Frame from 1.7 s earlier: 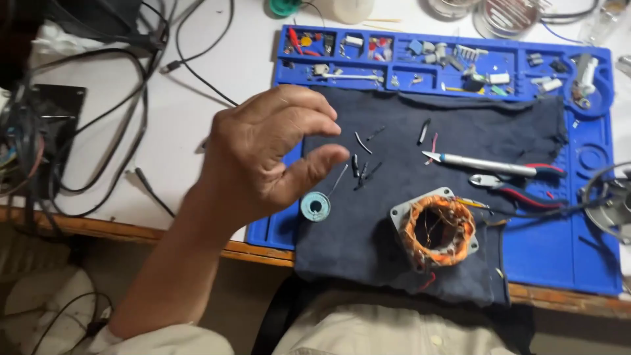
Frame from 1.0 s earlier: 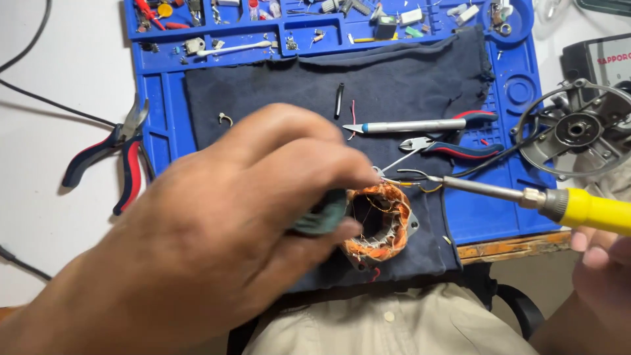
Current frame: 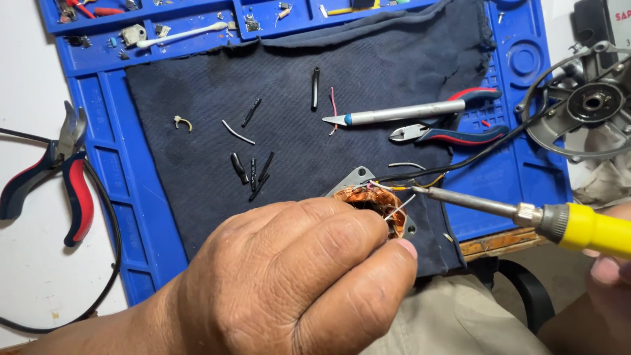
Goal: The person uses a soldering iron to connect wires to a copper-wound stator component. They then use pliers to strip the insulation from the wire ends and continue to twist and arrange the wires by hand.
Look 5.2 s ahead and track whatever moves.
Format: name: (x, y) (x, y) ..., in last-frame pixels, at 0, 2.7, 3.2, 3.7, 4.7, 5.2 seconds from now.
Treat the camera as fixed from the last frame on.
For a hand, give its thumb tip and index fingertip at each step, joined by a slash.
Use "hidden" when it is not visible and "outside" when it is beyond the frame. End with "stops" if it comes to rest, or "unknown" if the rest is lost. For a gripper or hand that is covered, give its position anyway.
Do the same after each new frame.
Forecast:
left hand: (385, 253)/(399, 255) (379, 239)/(402, 235) (380, 234)/(399, 234) (379, 238)/(402, 232) (381, 225)/(399, 227) (384, 234)/(406, 229)

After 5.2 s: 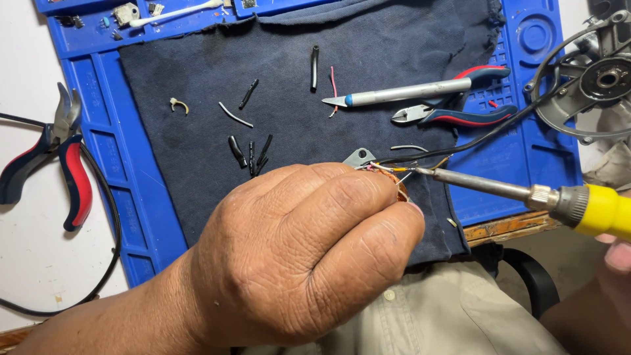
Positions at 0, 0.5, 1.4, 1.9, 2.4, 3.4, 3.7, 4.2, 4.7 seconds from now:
teal solder wire spool: hidden hidden hidden hidden (315, 218) (240, 121) (253, 152) (242, 105) (196, 106)
yellow-handled soldering iron: hidden (550, 198) (551, 199) (551, 199) (574, 181) hidden hidden hidden hidden
left hand: (385, 224)/(409, 218) (380, 210)/(403, 213) (379, 210)/(400, 212) (381, 225)/(407, 215) (356, 178)/(355, 160) (279, 128)/(235, 108) (286, 142)/(234, 126) (286, 111)/(254, 84) (257, 115)/(223, 93)

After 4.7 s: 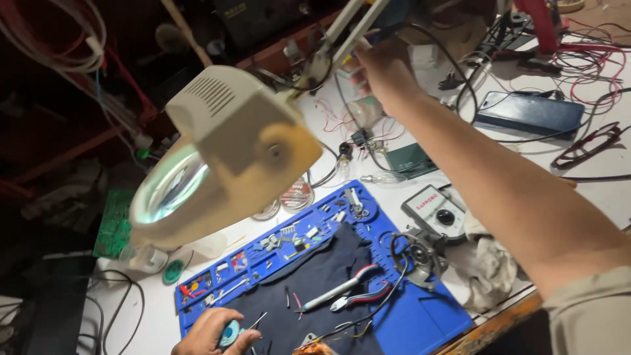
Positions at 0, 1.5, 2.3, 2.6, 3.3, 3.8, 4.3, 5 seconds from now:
teal solder wire spool: (230, 333) outside outside (250, 351) hidden hidden hidden hidden
copper-wound stator: (315, 349) (315, 349) (315, 349) (315, 349) (315, 349) (315, 349) outside outside
black cable with colored wire ends: (375, 312) (375, 312) (375, 312) (375, 312) (344, 332) (347, 329) (346, 328) (343, 323)
left hand: (261, 328)/(245, 321) outside/(237, 352) (267, 349)/(250, 341) (282, 342)/(270, 333) (289, 331)/(286, 328) (274, 341)/(273, 342) outside outside/(290, 354)
right hand: (354, 44)/(350, 59) (321, 278)/(309, 266) (343, 310)/(334, 301) (343, 310)/(337, 308) (352, 332)/(345, 326) (351, 327)/(346, 323) stops

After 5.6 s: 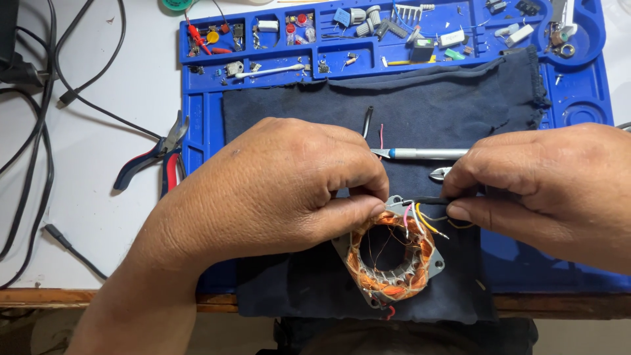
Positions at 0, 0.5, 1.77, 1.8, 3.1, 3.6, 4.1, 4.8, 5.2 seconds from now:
black cable with colored wire ends: (439, 200) (443, 197) (448, 193) (445, 194) (443, 202) (450, 230) (437, 243) (445, 230) (464, 228)
left hand: (380, 213)/(375, 208) (376, 196)/(371, 200) (369, 189)/(368, 193) (367, 190)/(366, 193) (427, 209)/(423, 187) (446, 218)/(439, 213) (434, 224)/(433, 220) (429, 222)/(426, 220) (441, 239)/(437, 227)
right hand: (451, 211)/(451, 198) (452, 206)/(453, 197) (438, 228)/(446, 219) (435, 233)/(444, 223) (445, 235)/(446, 223) (440, 231)/(447, 218) (453, 235)/(454, 223) (448, 235)/(452, 232) (444, 237)/(442, 230)

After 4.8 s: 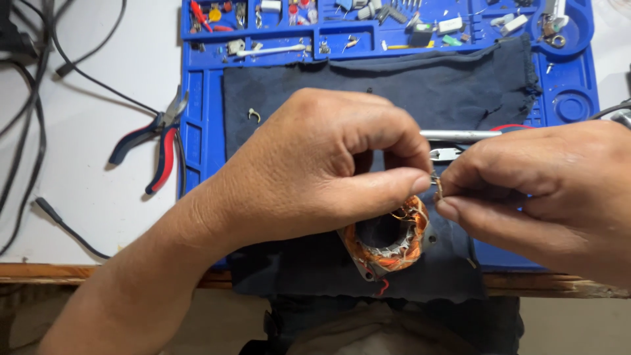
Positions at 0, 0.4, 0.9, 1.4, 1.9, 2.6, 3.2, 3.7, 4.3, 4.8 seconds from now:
black cable with colored wire ends: (437, 183) (431, 185) (430, 189) (430, 188) (432, 189) (430, 187) (431, 187) (429, 191) (432, 194) (446, 194)
left hand: (421, 184)/(418, 182) (432, 204)/(429, 192) (438, 202)/(429, 201) (429, 200)/(424, 204) (428, 203)/(427, 210) (426, 202)/(426, 207) (430, 204)/(427, 211) (425, 202)/(425, 209) (425, 204)/(422, 211) (454, 204)/(439, 203)
right hand: (439, 207)/(443, 205) (435, 211)/(433, 206) (430, 212)/(433, 207) (429, 213)/(450, 217) (416, 228)/(462, 238) (423, 232)/(449, 240) (430, 233)/(447, 243) (426, 226)/(435, 235) (425, 218)/(430, 222) (429, 215)/(437, 239)

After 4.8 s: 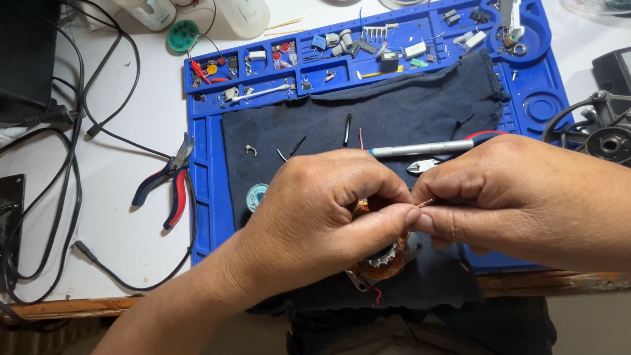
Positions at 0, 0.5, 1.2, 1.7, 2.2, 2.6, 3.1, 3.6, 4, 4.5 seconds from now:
left hand: (418, 214)/(406, 215) (402, 218)/(398, 223) (410, 217)/(401, 220) (408, 209)/(407, 209) (411, 212)/(412, 212) (410, 215)/(400, 207) (392, 215)/(402, 213) (385, 223)/(402, 223) (385, 222)/(394, 226) (397, 206)/(400, 208)
right hand: (414, 225)/(427, 248) (436, 222)/(423, 212) (450, 192)/(452, 196) (443, 213)/(436, 198) (444, 204)/(445, 205) (443, 216)/(443, 207) (440, 199)/(449, 199) (436, 197)/(440, 195) (435, 199)/(436, 191) (432, 201)/(435, 193)

